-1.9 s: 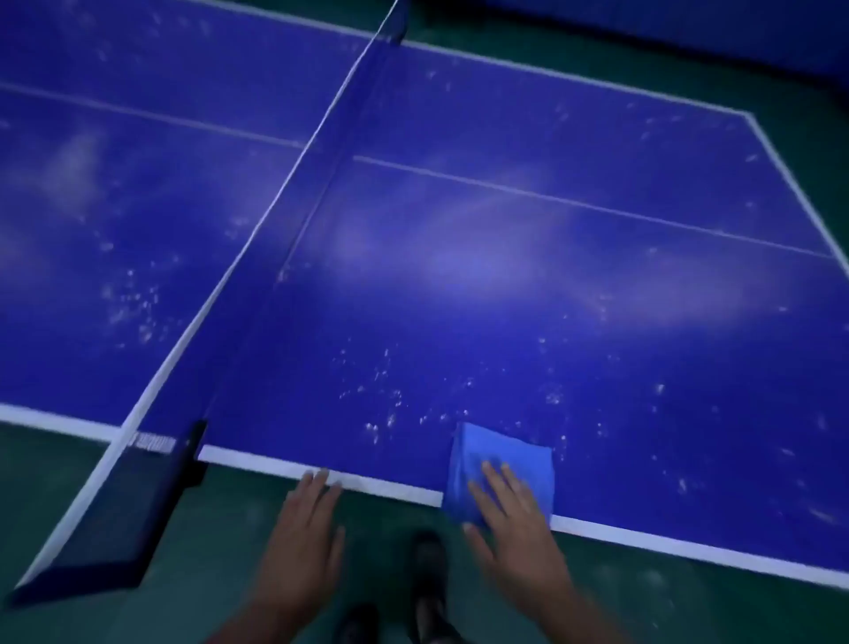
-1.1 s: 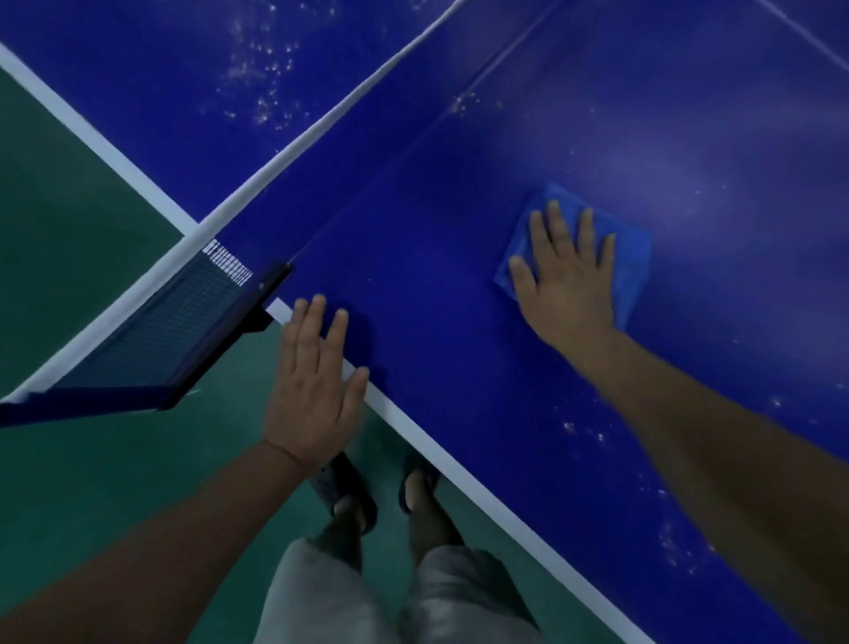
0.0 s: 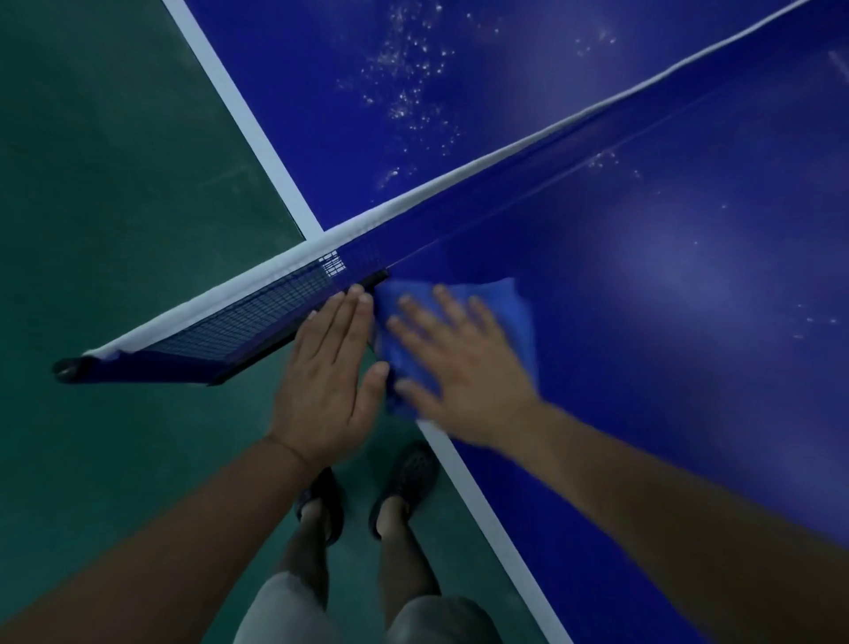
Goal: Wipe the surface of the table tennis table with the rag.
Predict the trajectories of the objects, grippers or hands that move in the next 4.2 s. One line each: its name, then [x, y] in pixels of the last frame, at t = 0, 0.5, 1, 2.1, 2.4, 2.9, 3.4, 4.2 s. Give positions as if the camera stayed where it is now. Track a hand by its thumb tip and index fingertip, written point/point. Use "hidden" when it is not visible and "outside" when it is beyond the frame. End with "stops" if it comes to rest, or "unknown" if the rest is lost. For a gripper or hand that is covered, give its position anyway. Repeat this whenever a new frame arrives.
blue folded rag: [455, 345] [536, 272] [573, 256] [692, 186] [715, 176] [779, 192] [782, 281] [517, 369]
left hand: [382, 354]/[360, 297] [376, 347]/[358, 295] [375, 342]/[360, 296] [545, 272]/[545, 232] [546, 274]/[553, 225] [540, 275]/[544, 239] [546, 273]/[549, 238] [555, 250]/[552, 203]
right hand: [402, 376]/[402, 314] [486, 271]/[501, 225] [521, 237]/[545, 199] [656, 154]/[684, 137] [670, 157]/[690, 130] [741, 166]/[762, 151] [736, 256]/[765, 228] [455, 336]/[494, 298]

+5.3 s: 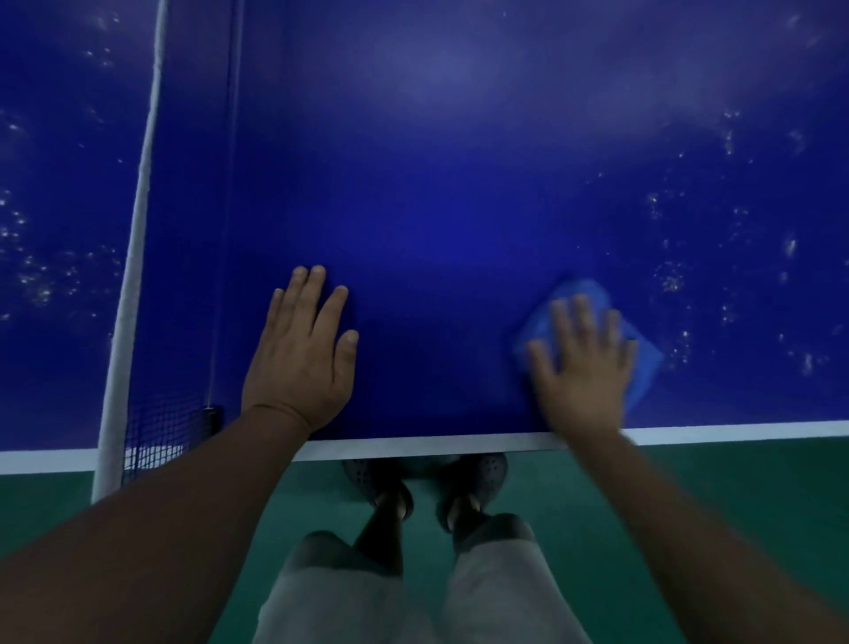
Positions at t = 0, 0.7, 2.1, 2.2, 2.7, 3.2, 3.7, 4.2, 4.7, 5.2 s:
blue folded rag: [588, 349] [451, 284] [434, 125] [428, 124] [418, 55] outside outside outside outside outside
left hand: [347, 326]/[332, 288] [347, 322]/[324, 275] [363, 149]/[331, 113] [362, 146]/[329, 111] [326, 35]/[301, 18] [325, 38]/[306, 26] [320, 31]/outside [324, 33]/outside [324, 32]/[296, 1] [330, 44]/[316, 29]
right hand: [535, 343]/[559, 305] [404, 324]/[394, 272] [401, 168]/[371, 126] [402, 162]/[368, 126] [387, 91]/[360, 48] outside [302, 26]/[271, 17] outside outside outside

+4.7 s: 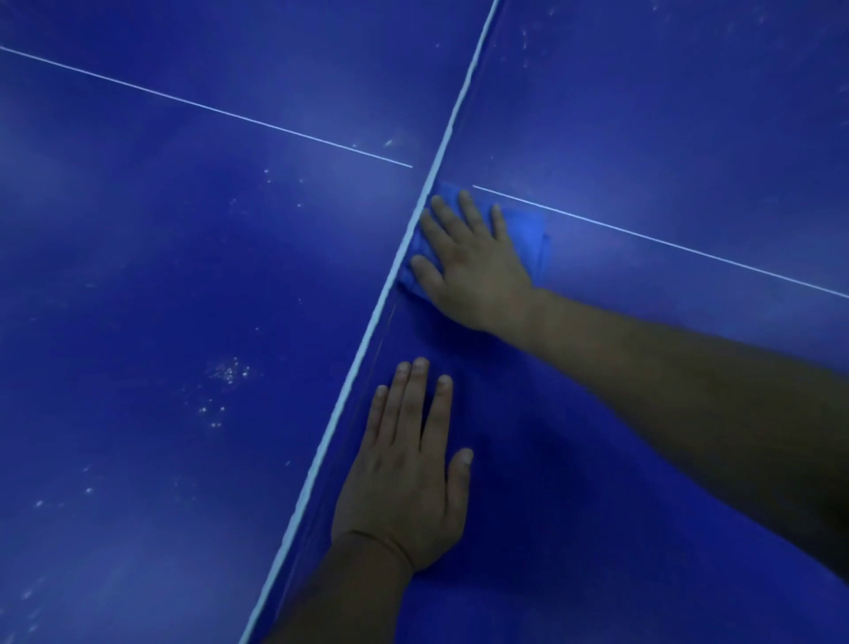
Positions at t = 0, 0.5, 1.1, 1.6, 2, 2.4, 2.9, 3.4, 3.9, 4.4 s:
blue folded rag: [475, 250] [501, 275] [718, 299] [817, 336] [733, 495] [732, 531] [829, 439] outside [803, 375] [798, 397]
left hand: [463, 441]/[440, 378] [466, 445]/[453, 393] [469, 447]/[463, 392] [470, 446]/[469, 390] [476, 448]/[473, 392] [478, 453]/[467, 391] [653, 457]/[618, 391] [646, 453]/[628, 395] stops
right hand: [417, 259]/[428, 216] [451, 270]/[464, 227] [678, 269]/[708, 247] [782, 290]/[815, 274] [698, 528]/[655, 465] [682, 553]/[649, 484] [771, 432]/[768, 379] outside [757, 353]/[768, 318] [748, 393]/[738, 345]

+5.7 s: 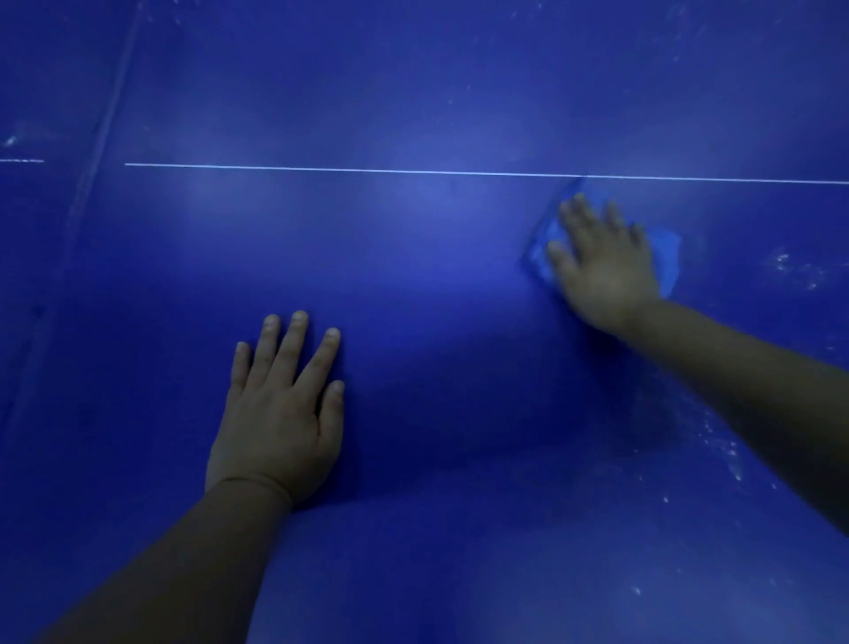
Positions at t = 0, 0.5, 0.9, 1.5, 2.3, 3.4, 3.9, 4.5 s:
blue folded rag: [605, 248] [537, 303] [540, 307] [604, 246] [542, 497] outside outside outside
left hand: [335, 381]/[325, 330] [333, 381]/[326, 331] [334, 381]/[327, 331] [334, 382]/[323, 332] [333, 433]/[307, 366] [394, 625]/[393, 524] [402, 628]/[395, 525] outside
right hand: [551, 243]/[566, 207] [487, 326]/[486, 281] [493, 327]/[487, 278] [545, 233]/[564, 198] [477, 508]/[488, 427] outside outside outside

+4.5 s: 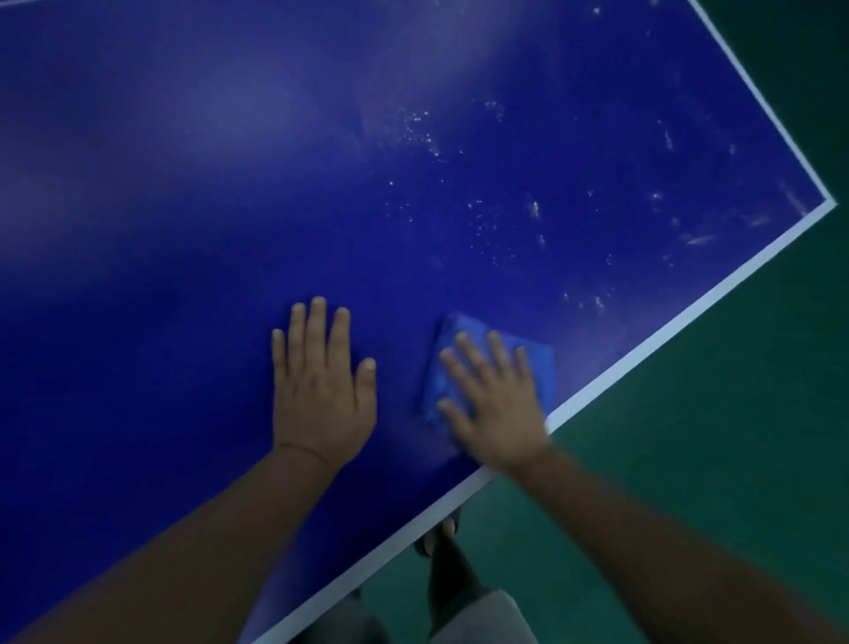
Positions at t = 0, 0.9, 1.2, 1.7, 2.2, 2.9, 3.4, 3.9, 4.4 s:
blue folded rag: [488, 376] [607, 308] [559, 342] [511, 258] [479, 335] [447, 163] [441, 163] [330, 40] [332, 31]
left hand: [363, 356]/[333, 311] [390, 367]/[360, 332] [388, 367]/[359, 331] [387, 368]/[363, 333] [387, 367]/[359, 328] [390, 365]/[349, 326] [379, 347]/[343, 317] [272, 199]/[225, 181] [267, 202]/[224, 185]
right hand: [444, 394]/[448, 351] [569, 315]/[570, 279] [518, 360]/[518, 317] [472, 275]/[468, 235] [449, 375]/[422, 338] [412, 185]/[404, 143] [403, 180]/[399, 147] [293, 60]/[278, 28] [291, 45]/[279, 14]

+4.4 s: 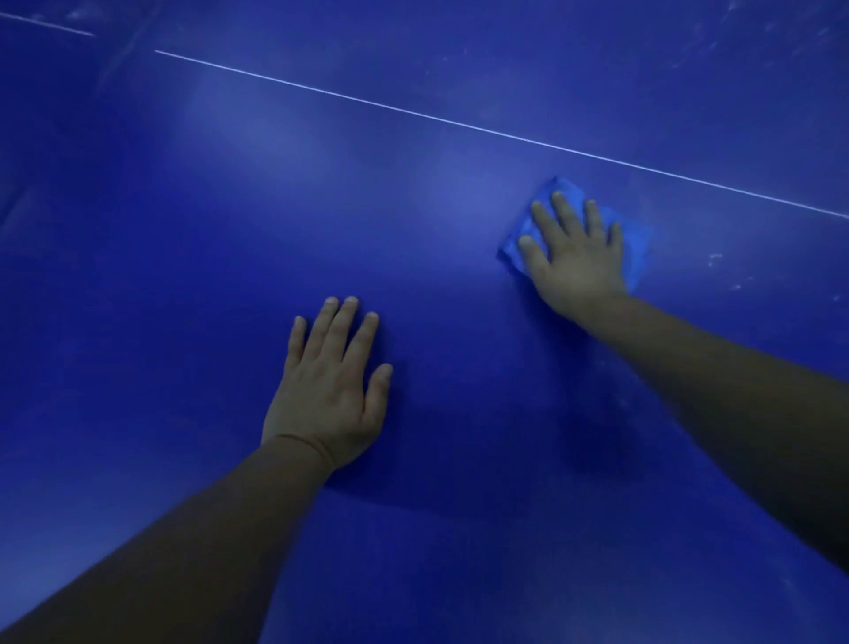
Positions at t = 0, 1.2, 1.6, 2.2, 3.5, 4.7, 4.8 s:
blue folded rag: [574, 240] [522, 303] [622, 190] [559, 221] [639, 234] [597, 521] [609, 522]
left hand: [384, 363]/[367, 314] [480, 282]/[451, 235] [483, 277]/[454, 243] [474, 286]/[454, 256] [477, 286]/[455, 251] [491, 297]/[467, 250] [483, 293]/[457, 249]
right hand: [524, 234]/[536, 199] [472, 326]/[455, 281] [583, 162]/[606, 144] [514, 214]/[517, 181] [588, 220]/[599, 189] [546, 563]/[520, 499] [577, 585]/[539, 523]

